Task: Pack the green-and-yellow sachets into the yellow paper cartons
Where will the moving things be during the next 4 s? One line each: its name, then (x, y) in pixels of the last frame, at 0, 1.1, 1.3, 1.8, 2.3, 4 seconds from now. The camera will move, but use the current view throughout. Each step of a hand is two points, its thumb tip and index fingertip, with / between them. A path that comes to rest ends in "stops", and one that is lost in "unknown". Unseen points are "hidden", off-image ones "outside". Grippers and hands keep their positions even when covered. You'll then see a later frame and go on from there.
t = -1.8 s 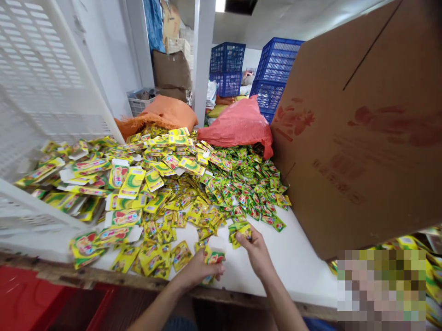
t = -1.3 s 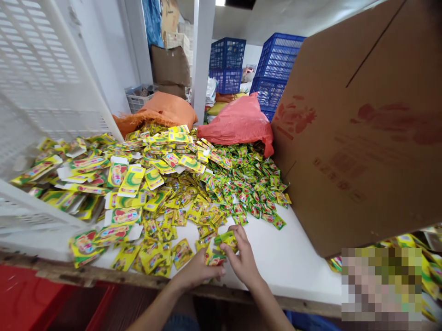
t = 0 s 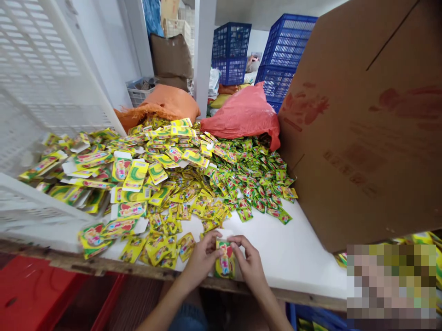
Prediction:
left hand: (223, 250)/(221, 237) (226, 248)/(226, 241) (226, 247)/(227, 246) (227, 245)/(230, 244) stops
right hand: (234, 244)/(230, 241) (237, 245)/(233, 239) (237, 243)/(235, 232) (233, 246)/(231, 245) stops

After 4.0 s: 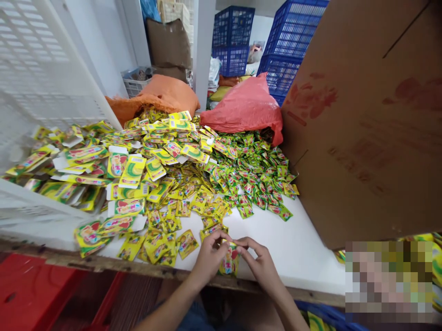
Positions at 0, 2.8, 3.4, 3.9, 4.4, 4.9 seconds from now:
yellow paper carton: (126, 207) (126, 207) (124, 209) (210, 221) (217, 263) (209, 239)
left hand: (229, 241)/(233, 242) (228, 253)/(232, 250) (132, 211)/(139, 198) (213, 226)/(204, 217) (220, 261)/(225, 255) (219, 248)/(217, 238)
right hand: (238, 247)/(233, 247) (335, 260)/(334, 253) (266, 247)/(266, 241) (226, 241)/(234, 222) (231, 251)/(222, 248) (219, 198)/(222, 197)

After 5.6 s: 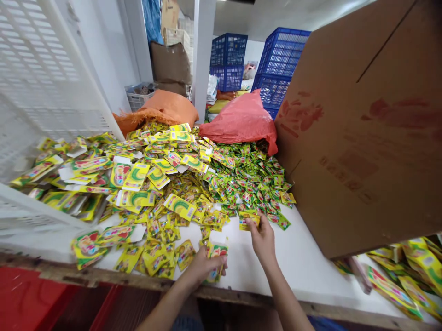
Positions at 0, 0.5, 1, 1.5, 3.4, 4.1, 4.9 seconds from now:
yellow paper carton: (217, 257) (217, 265) (217, 267) (219, 266) hidden hidden hidden
yellow paper carton: (180, 207) (180, 207) (180, 207) (180, 207) (185, 207) (207, 248) (201, 256)
bunch of green-and-yellow sachets: (249, 219) (223, 244) hidden hidden hidden hidden hidden
left hand: (230, 257)/(224, 257) (231, 264)/(229, 264) (229, 265)/(230, 251) (222, 256)/(214, 237) (179, 212)/(191, 196) (215, 242)/(219, 231) (209, 245)/(204, 236)
right hand: (247, 220)/(249, 214) (226, 244)/(224, 247) (220, 256)/(219, 257) (232, 256)/(232, 249) unknown

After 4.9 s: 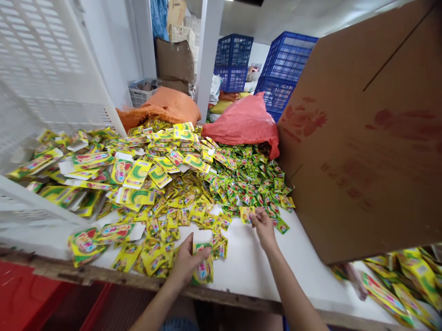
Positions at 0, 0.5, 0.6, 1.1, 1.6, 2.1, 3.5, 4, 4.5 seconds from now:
yellow paper carton: (202, 258) (203, 258) (203, 258) (208, 260) (207, 266) (206, 267) (210, 268) (214, 275) hidden
bunch of green-and-yellow sachets: (247, 214) (244, 211) (244, 211) (243, 223) (216, 243) (213, 251) hidden hidden hidden
left hand: (210, 247)/(205, 237) (212, 251)/(207, 241) (212, 252)/(208, 243) (221, 262)/(219, 262) (224, 265)/(222, 262) (221, 266)/(222, 253) (213, 250)/(215, 248) (209, 261)/(213, 248) (126, 236)/(134, 222)

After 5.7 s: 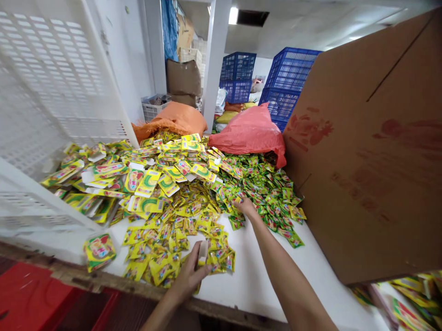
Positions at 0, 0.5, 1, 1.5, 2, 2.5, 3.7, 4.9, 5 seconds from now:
yellow paper carton: (202, 258) (204, 255) (223, 268) (230, 271) (230, 271) (231, 275) (230, 282) stops
bunch of green-and-yellow sachets: hidden (244, 217) (252, 241) (240, 254) (242, 259) (239, 263) hidden hidden hidden
left hand: (210, 266)/(208, 245) (217, 262)/(212, 238) (236, 277)/(226, 251) (234, 279)/(231, 254) (228, 276)/(228, 254) (235, 279)/(233, 259) (230, 271)/(232, 268) (232, 274)/(229, 252) (231, 276)/(230, 255)

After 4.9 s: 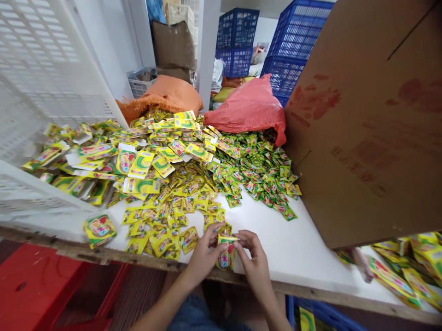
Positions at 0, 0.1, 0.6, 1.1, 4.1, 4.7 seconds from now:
left hand: (228, 245)/(225, 226) (227, 246)/(226, 228) (227, 247)/(227, 232) (229, 249)/(233, 238) (214, 231)/(213, 227) (215, 234)/(215, 231)
right hand: (237, 244)/(239, 234) (239, 241)/(239, 240) (239, 237)/(241, 247) (238, 237)/(241, 245) unknown

